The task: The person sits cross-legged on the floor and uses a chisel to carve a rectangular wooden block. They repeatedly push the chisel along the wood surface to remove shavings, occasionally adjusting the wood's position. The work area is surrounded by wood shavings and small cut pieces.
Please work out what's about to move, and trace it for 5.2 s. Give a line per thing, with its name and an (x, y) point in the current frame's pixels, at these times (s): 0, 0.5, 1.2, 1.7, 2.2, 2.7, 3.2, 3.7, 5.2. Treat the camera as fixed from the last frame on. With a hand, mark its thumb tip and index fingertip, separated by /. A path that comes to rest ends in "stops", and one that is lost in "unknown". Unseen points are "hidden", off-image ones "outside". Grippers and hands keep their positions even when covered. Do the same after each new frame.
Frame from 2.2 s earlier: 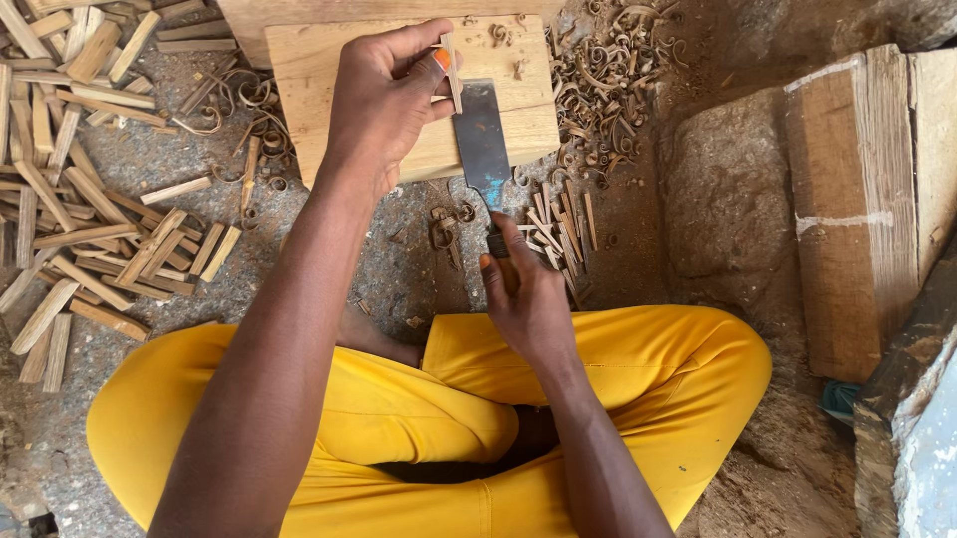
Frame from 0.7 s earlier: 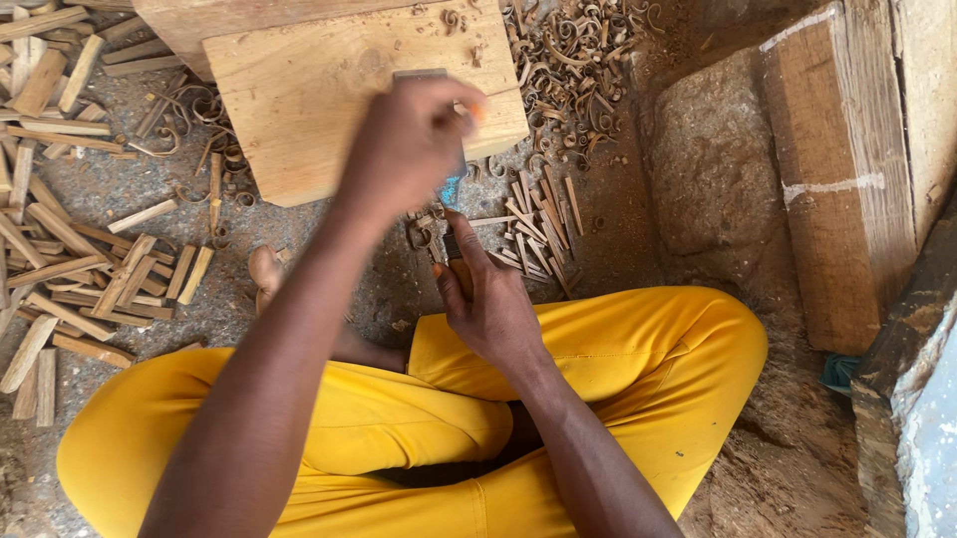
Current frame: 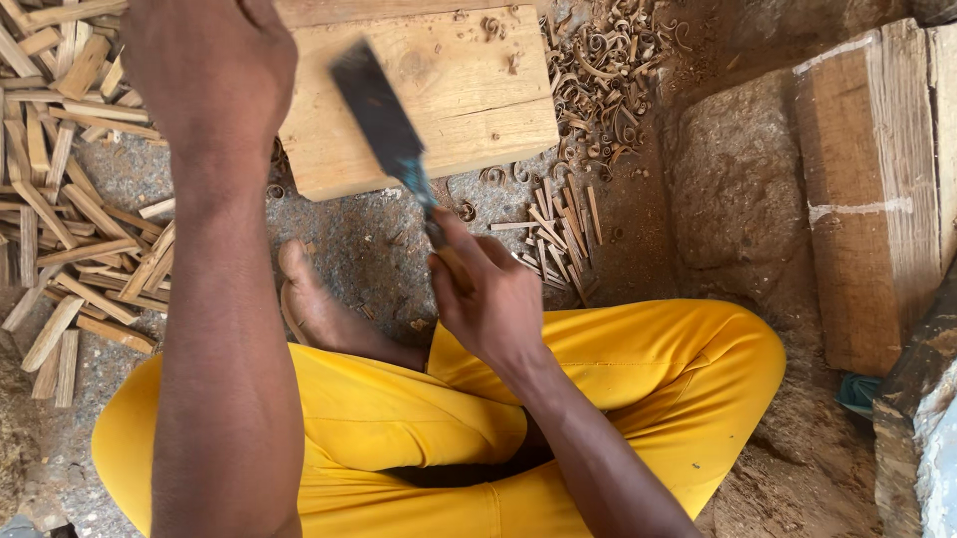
wide chisel with wooden handle: (413, 173) (511, 125) (530, 160) (621, 154) (483, 182) (487, 181) (484, 177) (487, 181) (522, 162)
small pale rectangular wooden stick: (162, 206) (162, 206) (162, 206) (162, 206) (162, 206) (162, 206) (187, 195) (300, 115) (422, 72)
right hand: (439, 261)/(439, 210) (516, 199)/(516, 168) (549, 235)/(566, 196) (602, 215)/(632, 185) (496, 255)/(515, 211) (489, 254)/(513, 203) (483, 248)/(510, 203) (488, 252)/(509, 201) (519, 224)/(549, 189)

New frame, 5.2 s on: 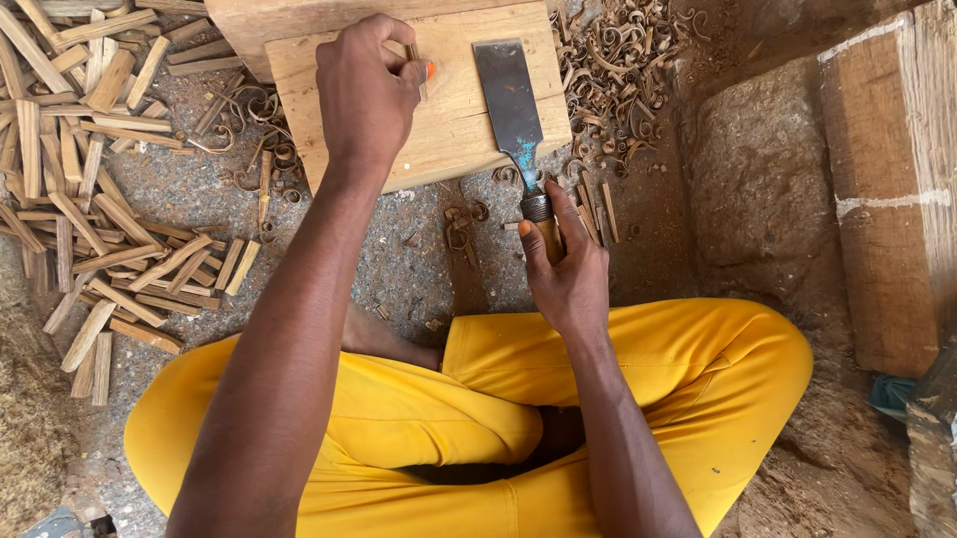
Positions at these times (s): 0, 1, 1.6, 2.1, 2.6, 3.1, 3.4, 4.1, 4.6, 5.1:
wide chisel with wooden handle: (525, 157) (518, 167) (517, 175) (513, 173) (515, 189) (483, 198) (480, 198) (478, 197) (480, 197) (493, 190)
small pale rectangular wooden stick: (417, 66) (418, 42) (420, 49) (427, 45) stops
left hand: (417, 59)/(409, 34) (425, 87)/(428, 63) (433, 97)/(425, 71) (442, 89)/(430, 69) (423, 94)/(432, 73) (417, 102)/(433, 78) (421, 105)/(433, 80) (415, 97)/(430, 77) stops
right hand: (521, 222)/(554, 185) (514, 238)/(539, 186) (512, 248)/(536, 194) (507, 247)/(531, 195) (515, 268)/(532, 214) (494, 277)/(503, 226) (489, 273)/(500, 221) (489, 274)/(501, 219) (491, 275)/(501, 223) (506, 254)/(516, 217)

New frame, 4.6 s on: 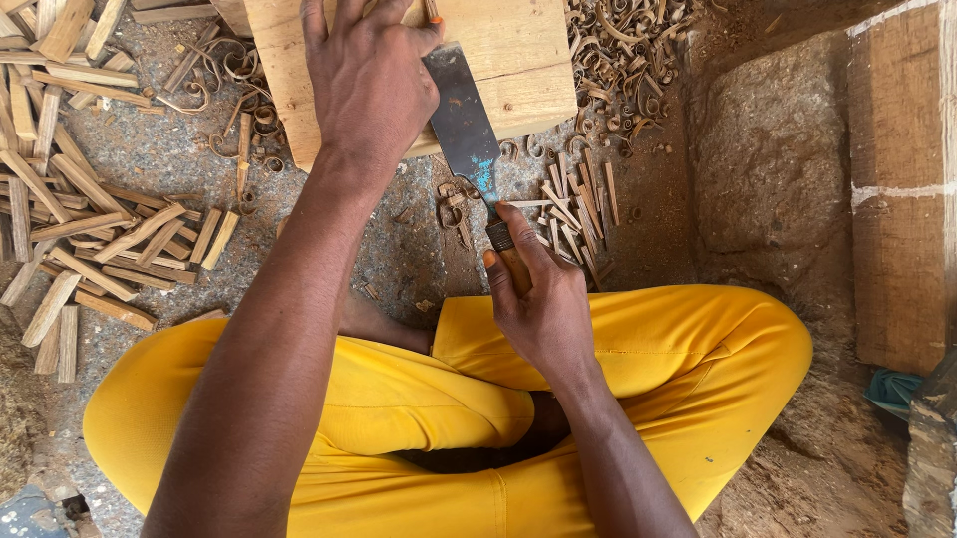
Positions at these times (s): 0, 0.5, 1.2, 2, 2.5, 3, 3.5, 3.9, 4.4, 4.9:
wide chisel with wooden handle: (483, 175) (496, 168) (503, 169) (476, 166) (464, 86) (476, 113) (512, 147) (476, 108) (491, 138) (479, 126)
small pale rectangular wooden stick: (432, 12) (431, 10) (431, 10) outside stops
left hand: (411, 58)/(431, 39) (416, 62)/(432, 41) (413, 59)/(427, 40) (472, 152)/(471, 158) (476, 90)/(466, 66) (403, 111)/(424, 95) (403, 67)/(406, 10) (397, 86)/(434, 32) (402, 112)/(438, 53) (414, 108)/(429, 47)
right hand: (491, 259)/(504, 204) (508, 236)/(519, 198) (517, 233)/(526, 194) (489, 246)/(503, 208) (470, 187)/(472, 158) (495, 191)/(501, 147) (519, 223)/(530, 183) (484, 181)/(491, 139) (498, 208)/(505, 166) (484, 191)/(489, 148)

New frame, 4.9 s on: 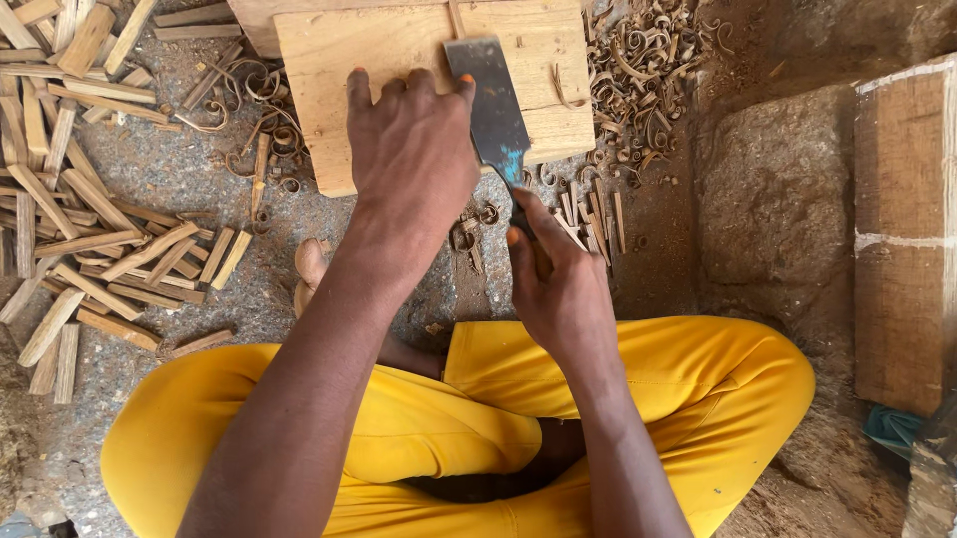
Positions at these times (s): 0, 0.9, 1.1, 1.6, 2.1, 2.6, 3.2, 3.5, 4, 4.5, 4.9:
wide chisel with wooden handle: (508, 161) (486, 126) (491, 125) (551, 164) (567, 162) (566, 200) (544, 195) (541, 194) (537, 199) (520, 197) (519, 197)
small pale rectangular wooden stick: (456, 21) hidden hidden (464, 29) (460, 27) (460, 36) (461, 46) (465, 50) stops
left hand: (442, 139)/(460, 82) (427, 107)/(444, 52) (420, 110)/(441, 39) (461, 91)/(466, 56) (462, 82)/(474, 41) (463, 83)/(480, 43) (460, 76)/(458, 45) (448, 74)/(459, 46) (430, 85)/(460, 37) (428, 89)/(460, 32) (429, 90)/(459, 29)
right hand: (514, 227)/(520, 185) (493, 200)/(499, 157) (500, 201)/(504, 158) (557, 235)/(566, 200) (570, 233)/(586, 198) (563, 268)/(579, 231) (539, 278)/(559, 223) (535, 276)/(551, 225) (535, 276)/(548, 230) (525, 277)/(537, 233) (524, 275)/(537, 232)

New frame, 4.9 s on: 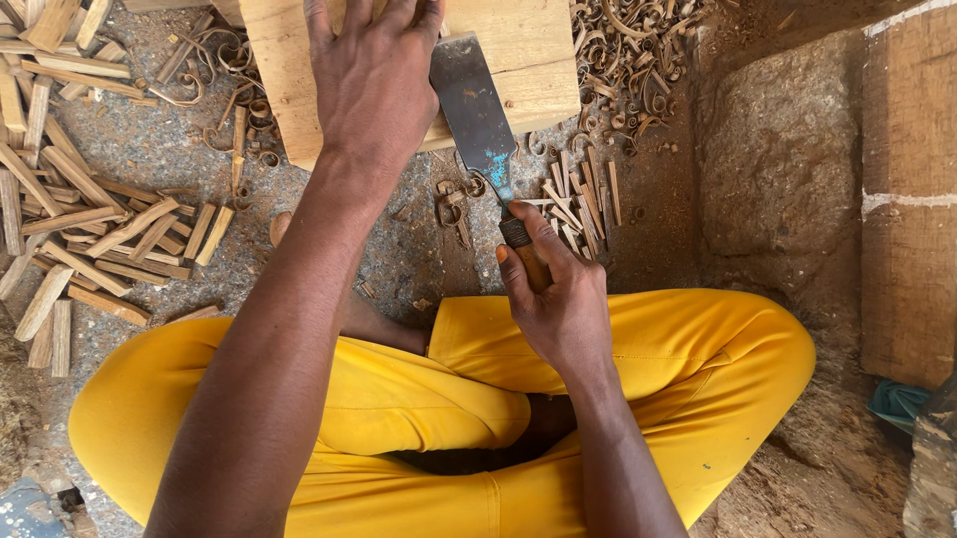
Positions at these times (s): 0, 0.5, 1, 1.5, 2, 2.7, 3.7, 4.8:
wide chisel with wooden handle: (496, 167) (495, 164) (486, 161) (452, 87) (552, 148) (569, 162) (518, 169) (490, 171)
small pale rectangular wooden stick: (443, 18) (443, 15) (442, 6) outside outside (431, 4) (425, 2) (435, 11)
left hand: (405, 58)/outside (410, 58)/outside (479, 134)/(481, 98) (456, 86)/(471, 26) (431, 58)/(450, 23) (415, 55)/(424, 15) (421, 49)/(427, 23) (411, 58)/(432, 25)
right hand: (503, 251)/(516, 205) (501, 242)/(512, 196) (496, 235)/(514, 189) (470, 171)/(477, 120) (546, 217)/(560, 178) (556, 235)/(581, 197) (521, 246)/(541, 205) (494, 253)/(508, 202)

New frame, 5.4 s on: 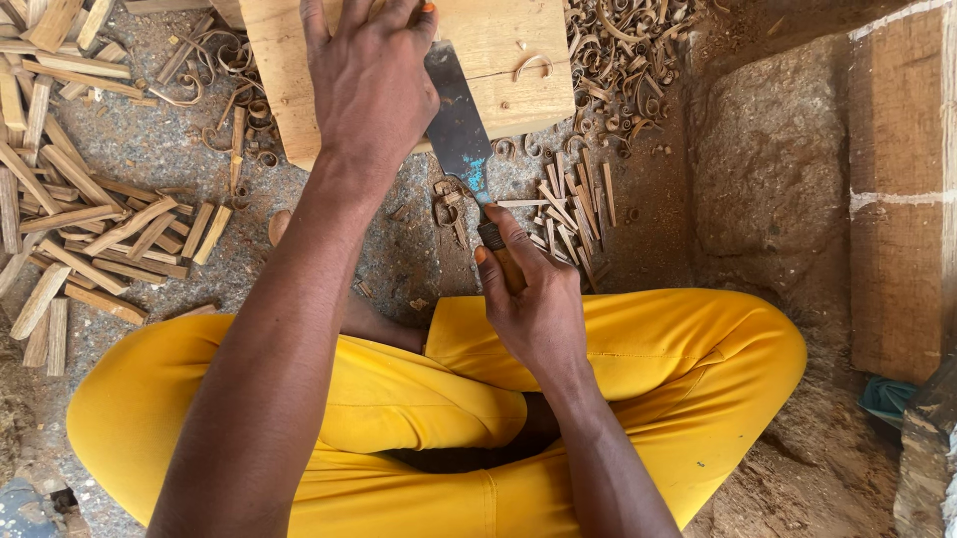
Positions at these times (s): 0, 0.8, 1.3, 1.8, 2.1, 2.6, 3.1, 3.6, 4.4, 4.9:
wide chisel with wooden handle: (473, 173) (472, 170) (470, 170) (457, 117) (464, 97) (492, 174) (480, 165) (473, 143) (503, 175) (482, 166)
left hand: (410, 55)/(422, 24) (405, 51)/(420, 14) (417, 61)/(434, 25) (456, 97)/(460, 65) (432, 75)/(437, 44) (374, 57)/(421, 11) (389, 49)/(421, 12) (402, 91)/(444, 44) (365, 66)/outside (380, 60)/(419, 16)
right hand: (482, 253)/(493, 205) (481, 250)/(491, 204) (477, 248)/(483, 196) (464, 199)/(464, 163) (471, 182)/(472, 146) (498, 255)/(509, 211) (485, 243)/(497, 197) (475, 219)/(482, 171) (503, 246)/(513, 203) (486, 244)/(498, 197)

